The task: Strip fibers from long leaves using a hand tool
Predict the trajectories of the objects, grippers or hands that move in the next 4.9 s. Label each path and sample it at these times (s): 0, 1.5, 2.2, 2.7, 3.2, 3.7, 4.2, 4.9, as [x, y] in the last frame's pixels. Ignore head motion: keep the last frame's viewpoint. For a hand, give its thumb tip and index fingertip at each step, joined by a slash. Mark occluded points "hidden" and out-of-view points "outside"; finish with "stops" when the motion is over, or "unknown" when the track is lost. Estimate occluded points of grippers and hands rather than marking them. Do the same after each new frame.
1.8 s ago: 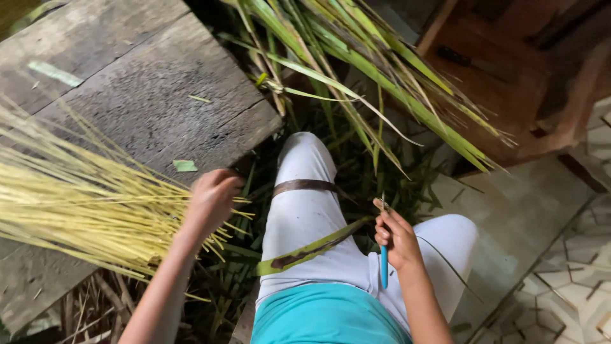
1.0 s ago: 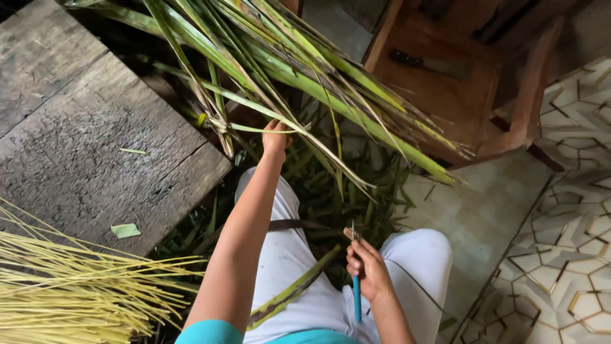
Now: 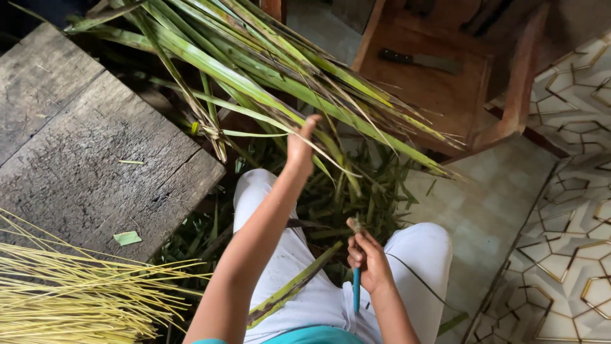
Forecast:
blue-handled knife: [357, 266] [388, 267] [406, 269] [389, 255] [397, 244] [356, 296] hidden hidden
long green palm leaf: [267, 99] [424, 231] [437, 225] [406, 234] [430, 199] [405, 169] [431, 180] [402, 165]
left hand: [312, 122]/[320, 120] [395, 207]/[389, 204] [328, 191]/[325, 194] [303, 242]/[308, 211] [307, 259]/[309, 260] [334, 256]/[335, 256] [333, 259]/[336, 264] [334, 257]/[335, 267]
right hand: [359, 235]/[351, 222] [415, 233]/[409, 234] [437, 235]/[428, 239] [397, 220]/[404, 221] [415, 207]/[412, 207] [343, 263]/[343, 248] [340, 268]/[344, 280] [340, 258]/[337, 258]

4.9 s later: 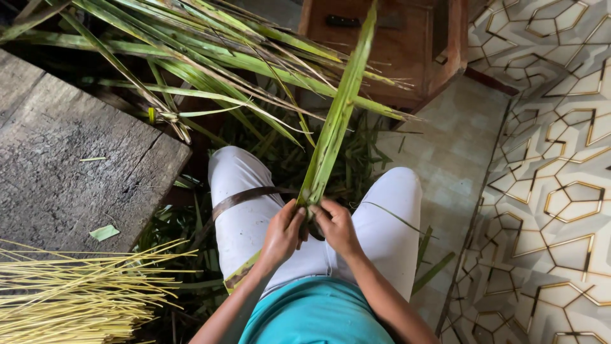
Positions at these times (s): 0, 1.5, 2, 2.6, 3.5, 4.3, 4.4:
blue-handled knife: hidden [328, 220] [324, 221] [327, 211] [335, 206] [330, 184] [329, 185]
long green palm leaf: [342, 107] [336, 138] [335, 151] [324, 176] [323, 180] [311, 164] [310, 163]
left hand: [303, 210]/[306, 219] [296, 218]/[298, 227] [310, 210]/[306, 197] [311, 225]/[305, 219] [311, 218]/[310, 213] [392, 292]/[409, 253] [391, 280]/[404, 238]
right hand: [309, 210]/[307, 211] [322, 188]/[320, 177] [321, 189]/[319, 175] [326, 183]/[328, 169] [331, 177]/[329, 165] [324, 152]/[324, 136] [322, 156]/[321, 139]

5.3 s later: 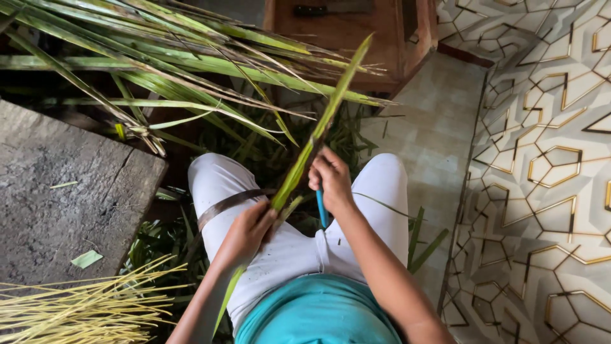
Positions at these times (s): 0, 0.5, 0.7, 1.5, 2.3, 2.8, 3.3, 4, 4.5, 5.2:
blue-handled knife: [319, 189] [307, 208] [317, 197] [320, 195] [333, 190] [307, 220] [312, 223] [315, 223] [330, 204] [329, 202]
long green palm leaf: [289, 186] [291, 177] [290, 190] [291, 202] [256, 190] [283, 182] [287, 192] [293, 193] [281, 217] [258, 207]
left hand: [277, 213]/[274, 225] [278, 194]/[283, 196] [276, 214]/[281, 212] [280, 210]/[285, 212] [259, 196]/[260, 190] [282, 190]/[288, 171] [292, 196]/[292, 194] [297, 207]/[297, 194] [274, 235]/[281, 210] [255, 223]/[257, 196]
right hand: [314, 159]/[311, 149] [299, 181]/[296, 174] [309, 168]/[307, 156] [317, 165]/[315, 157] [327, 164]/[331, 140] [298, 193]/[292, 181] [299, 201]/[292, 192] [301, 199]/[295, 196] [326, 174]/[320, 157] [318, 181]/[314, 159]

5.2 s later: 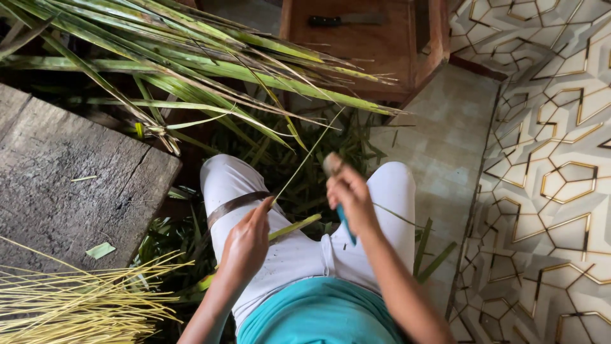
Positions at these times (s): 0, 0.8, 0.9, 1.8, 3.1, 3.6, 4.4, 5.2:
blue-handled knife: [339, 204] [348, 204] [354, 197] [333, 232] [328, 236] [369, 191] [325, 242] [327, 217]
long green palm leaf: [269, 206] [286, 229] [283, 230] [297, 211] [289, 215] [275, 232] [284, 215] [287, 224]
left hand: [266, 221]/[268, 195] [279, 247]/[283, 222] [274, 255]/[280, 227] [292, 211]/[296, 221] [287, 224]/[291, 221] [273, 243]/[277, 248] [283, 225]/[280, 217] [287, 231]/[289, 229]
right hand: [329, 183]/[325, 160] [339, 177]/[333, 158] [348, 170]/[342, 152] [322, 210]/[315, 186] [312, 217]/[303, 194] [364, 163]/[362, 142] [306, 224]/[292, 197] [321, 192]/[319, 197]

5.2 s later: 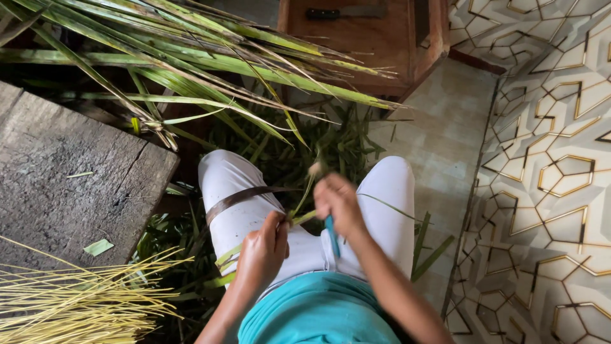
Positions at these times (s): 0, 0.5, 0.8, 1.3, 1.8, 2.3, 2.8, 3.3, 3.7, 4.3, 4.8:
blue-handled knife: [327, 213] [319, 239] [330, 235] [349, 218] [328, 235] [325, 235] [328, 231] [368, 186] [322, 241] [351, 208] [326, 245]
long green palm leaf: [286, 220] [290, 209] [290, 208] [293, 214] [308, 198] [307, 204] [304, 202] [275, 217] [294, 206] [283, 217] [293, 214]
left hand: [287, 227]/[288, 225] [289, 223]/[289, 217] [289, 219]/[290, 214] [291, 228]/[297, 219] [312, 213]/[309, 193] [303, 203]/[300, 224] [302, 206]/[304, 224] [272, 224]/[280, 235] [296, 223]/[293, 210] [279, 230]/[283, 230] [285, 223]/[292, 240]
right hand: [321, 188]/[319, 193] [305, 210]/[297, 200] [314, 208]/[305, 183] [347, 182]/[332, 161] [317, 208]/[312, 205] [308, 218]/[305, 222] [315, 204]/[308, 196] [364, 160]/[369, 136] [306, 219]/[296, 196] [345, 178]/[335, 158] [308, 218]/[298, 200]

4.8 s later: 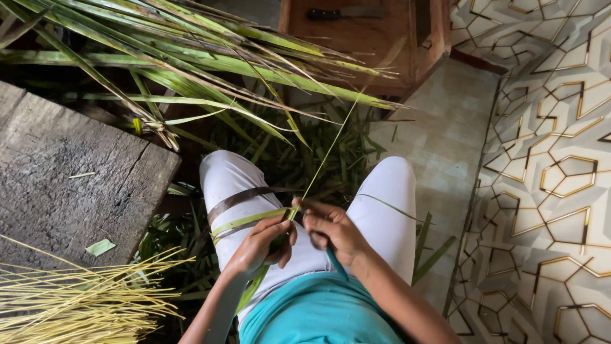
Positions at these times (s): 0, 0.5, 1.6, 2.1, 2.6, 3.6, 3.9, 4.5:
blue-handled knife: [326, 245] [359, 198] [326, 250] [346, 213] [328, 246] [353, 215] [348, 230] [325, 250]
long green palm leaf: [293, 214] [284, 228] [296, 223] [294, 229] [295, 223] [310, 215] [303, 202] [315, 210]
left hand: [285, 222]/[292, 240] [279, 233]/[290, 249] [288, 244]/[282, 211] [288, 259]/[288, 224] [289, 251]/[292, 223] [282, 232]/[305, 241] [288, 225]/[291, 234] [293, 217]/[295, 230]
right hand: [308, 218]/[298, 200] [354, 168]/[348, 147] [310, 237]/[299, 210] [336, 185]/[327, 166] [313, 228]/[301, 206] [350, 185]/[337, 168] [344, 202]/[331, 176] [305, 226]/[305, 230]

